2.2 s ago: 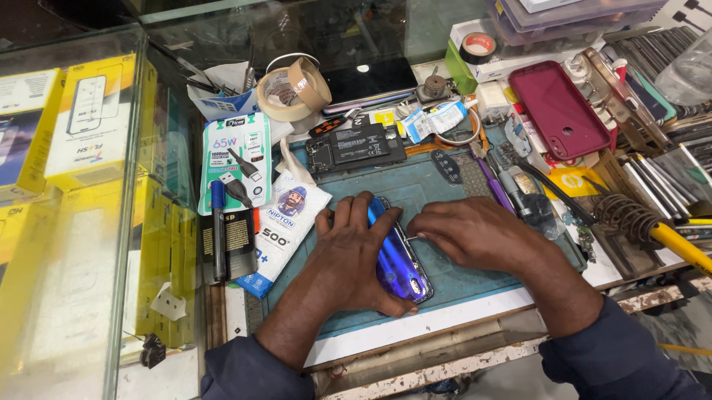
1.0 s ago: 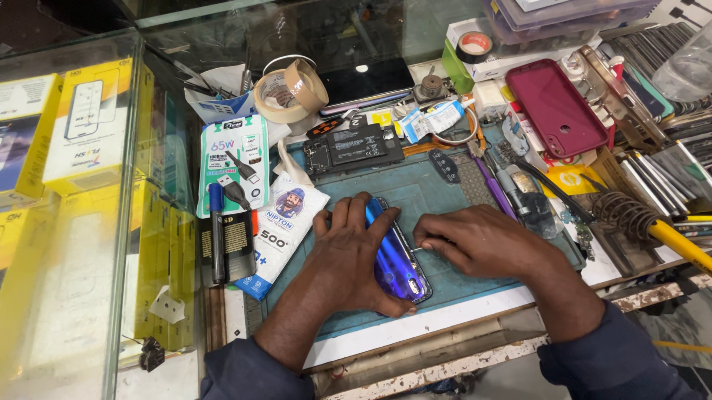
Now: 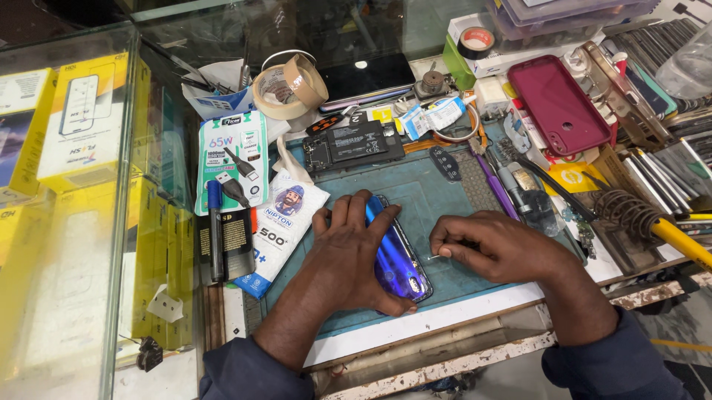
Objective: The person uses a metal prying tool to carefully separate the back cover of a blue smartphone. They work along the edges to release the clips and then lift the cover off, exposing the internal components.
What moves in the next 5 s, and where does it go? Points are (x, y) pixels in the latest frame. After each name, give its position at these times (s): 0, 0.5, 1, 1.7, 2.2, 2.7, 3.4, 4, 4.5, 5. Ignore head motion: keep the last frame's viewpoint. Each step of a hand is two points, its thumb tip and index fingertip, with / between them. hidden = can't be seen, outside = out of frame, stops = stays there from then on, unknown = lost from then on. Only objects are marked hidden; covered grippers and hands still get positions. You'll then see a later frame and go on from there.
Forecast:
metal tweezers (prying tool): (437, 257) (441, 263) (445, 265) (467, 279) (448, 264) (431, 279) (524, 240) (479, 227) (455, 211) (453, 214)
left hand: (401, 323)/(391, 211) (401, 319)/(396, 206) (405, 318)/(410, 258) (403, 318)/(405, 258) (422, 272)/(411, 258) (412, 294)/(404, 279) (335, 225)/(325, 224) (408, 272)/(384, 191) (414, 321)/(398, 199) (405, 320)/(396, 213)
right hand: (442, 255)/(441, 248) (446, 262)/(444, 256) (448, 263)/(447, 257) (472, 276)/(471, 275) (435, 272)/(437, 262) (437, 286)/(442, 278) (533, 225)/(513, 201) (449, 245)/(438, 239) (433, 236)/(429, 235) (428, 243)/(428, 240)

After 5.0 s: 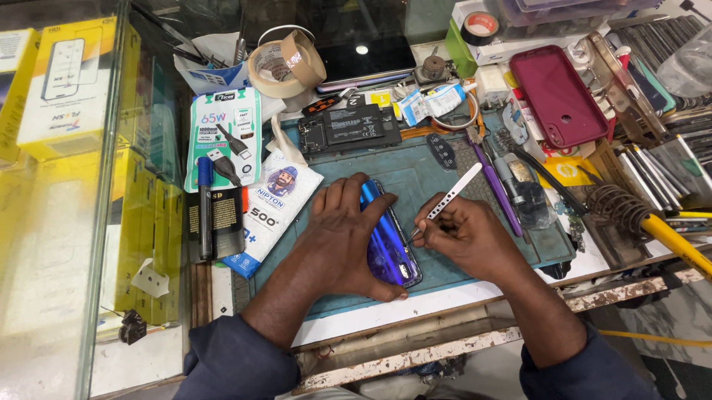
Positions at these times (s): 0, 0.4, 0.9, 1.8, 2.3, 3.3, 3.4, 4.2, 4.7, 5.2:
metal tweezers (prying tool): (446, 201) (450, 203) (454, 215) (458, 212) (454, 215) (415, 237) (415, 238) (408, 248) (460, 237) (486, 234)
right hand: (420, 229)/(420, 227) (423, 230)/(422, 229) (426, 238)/(421, 233) (428, 242)/(427, 236) (422, 241)/(419, 234) (411, 248)/(414, 235) (408, 247)/(411, 237) (416, 263)/(421, 248) (454, 247)/(459, 249) (460, 231)/(445, 226)

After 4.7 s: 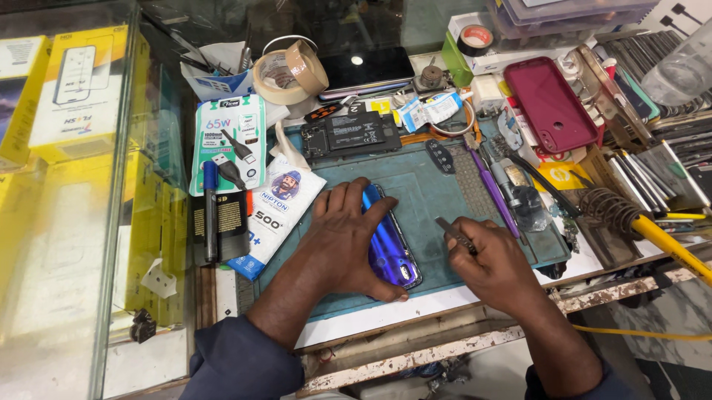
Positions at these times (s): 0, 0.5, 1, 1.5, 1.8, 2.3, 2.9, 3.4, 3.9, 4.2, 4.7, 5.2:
metal tweezers (prying tool): (459, 237) (485, 233) (480, 278) (476, 282) (479, 282) (479, 282) (473, 285) (472, 291) (471, 291) (468, 294) (454, 311) (466, 297)
left hand: (394, 304)/(389, 201) (396, 301)/(394, 198) (397, 303)/(393, 195) (392, 298)/(381, 169) (380, 287)/(373, 162) (381, 305)/(394, 182) (400, 310)/(387, 188) (394, 301)/(394, 198) (382, 305)/(396, 210) stops
right hand: (454, 247)/(458, 248) (460, 231)/(445, 226) (443, 262)/(438, 244) (442, 263)/(437, 247) (444, 262)/(440, 248) (446, 264)/(442, 250) (435, 269)/(434, 250) (435, 275)/(435, 260) (434, 276)/(435, 263) (428, 277)/(436, 267) (425, 289)/(427, 276) (429, 283)/(436, 269)

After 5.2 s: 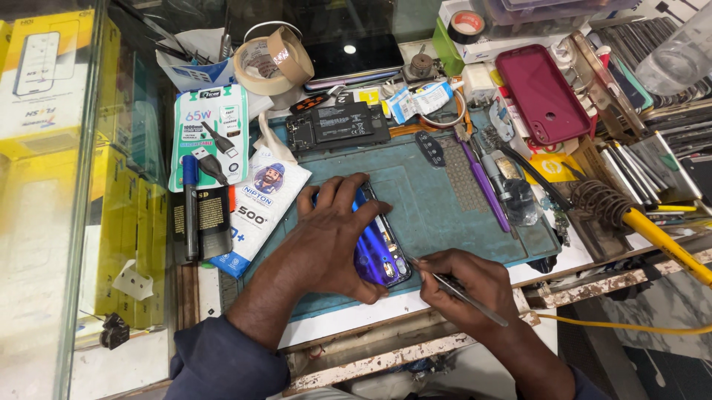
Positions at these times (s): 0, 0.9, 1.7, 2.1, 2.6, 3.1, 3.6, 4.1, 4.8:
blue smartphone with loose back cover: (375, 237) (373, 237) (382, 231) (384, 228) (384, 227) (388, 227) stops
metal tweezers (prying tool): (458, 293) (446, 307) (469, 296) (480, 283) (477, 275) (478, 278) (483, 269) (483, 273) (469, 290)
left hand: (370, 300)/(385, 208) (371, 300)/(384, 208) (388, 297)/(388, 195) (383, 291)/(393, 193) (389, 290)/(386, 191) (395, 288)/(393, 183) (410, 286)/(389, 185) stops
right hand: (420, 278)/(428, 265) (416, 280)/(419, 268) (434, 270)/(439, 255) (440, 261)/(443, 244) (437, 262)/(438, 249) (438, 259)/(438, 246) (444, 251)/(444, 239) (442, 256)/(446, 243) (437, 266)/(438, 255)

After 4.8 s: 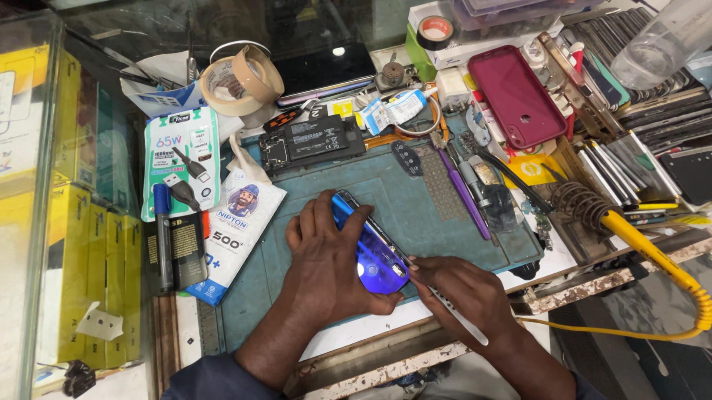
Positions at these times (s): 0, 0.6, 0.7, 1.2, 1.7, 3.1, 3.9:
metal tweezers (prying tool): (449, 307) (459, 290) (460, 283) (457, 287) (456, 285) (446, 278) (447, 274)
right hand: (418, 284)/(417, 272) (419, 276)/(419, 259) (417, 277)/(418, 259) (418, 271)/(420, 258) (416, 271)/(418, 258) (412, 266)/(410, 254) (415, 265)/(414, 254)

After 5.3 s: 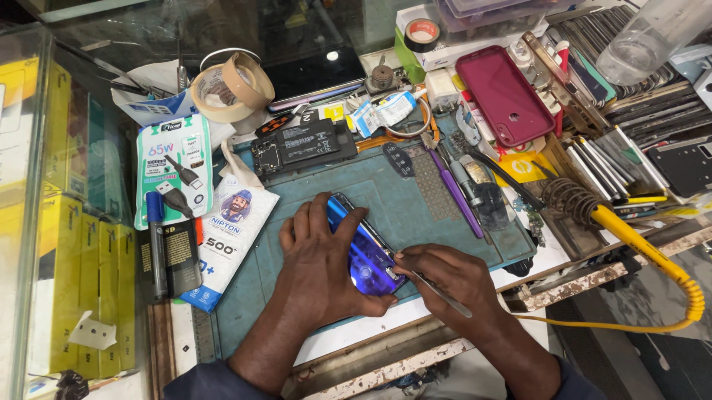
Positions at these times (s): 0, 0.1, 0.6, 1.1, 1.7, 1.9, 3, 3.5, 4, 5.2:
metal tweezers (prying tool): (437, 290) (436, 290) (445, 288) (440, 277) (446, 271) (454, 263) (447, 258) (443, 262) (439, 262) (447, 265)
right hand: (411, 274)/(400, 261) (410, 274)/(400, 261) (410, 268)/(407, 255) (406, 266)/(405, 253) (407, 263)/(411, 251) (411, 258)/(417, 247) (405, 254)/(409, 248) (403, 255)/(410, 250) (399, 255)/(404, 249) (404, 260)/(412, 254)

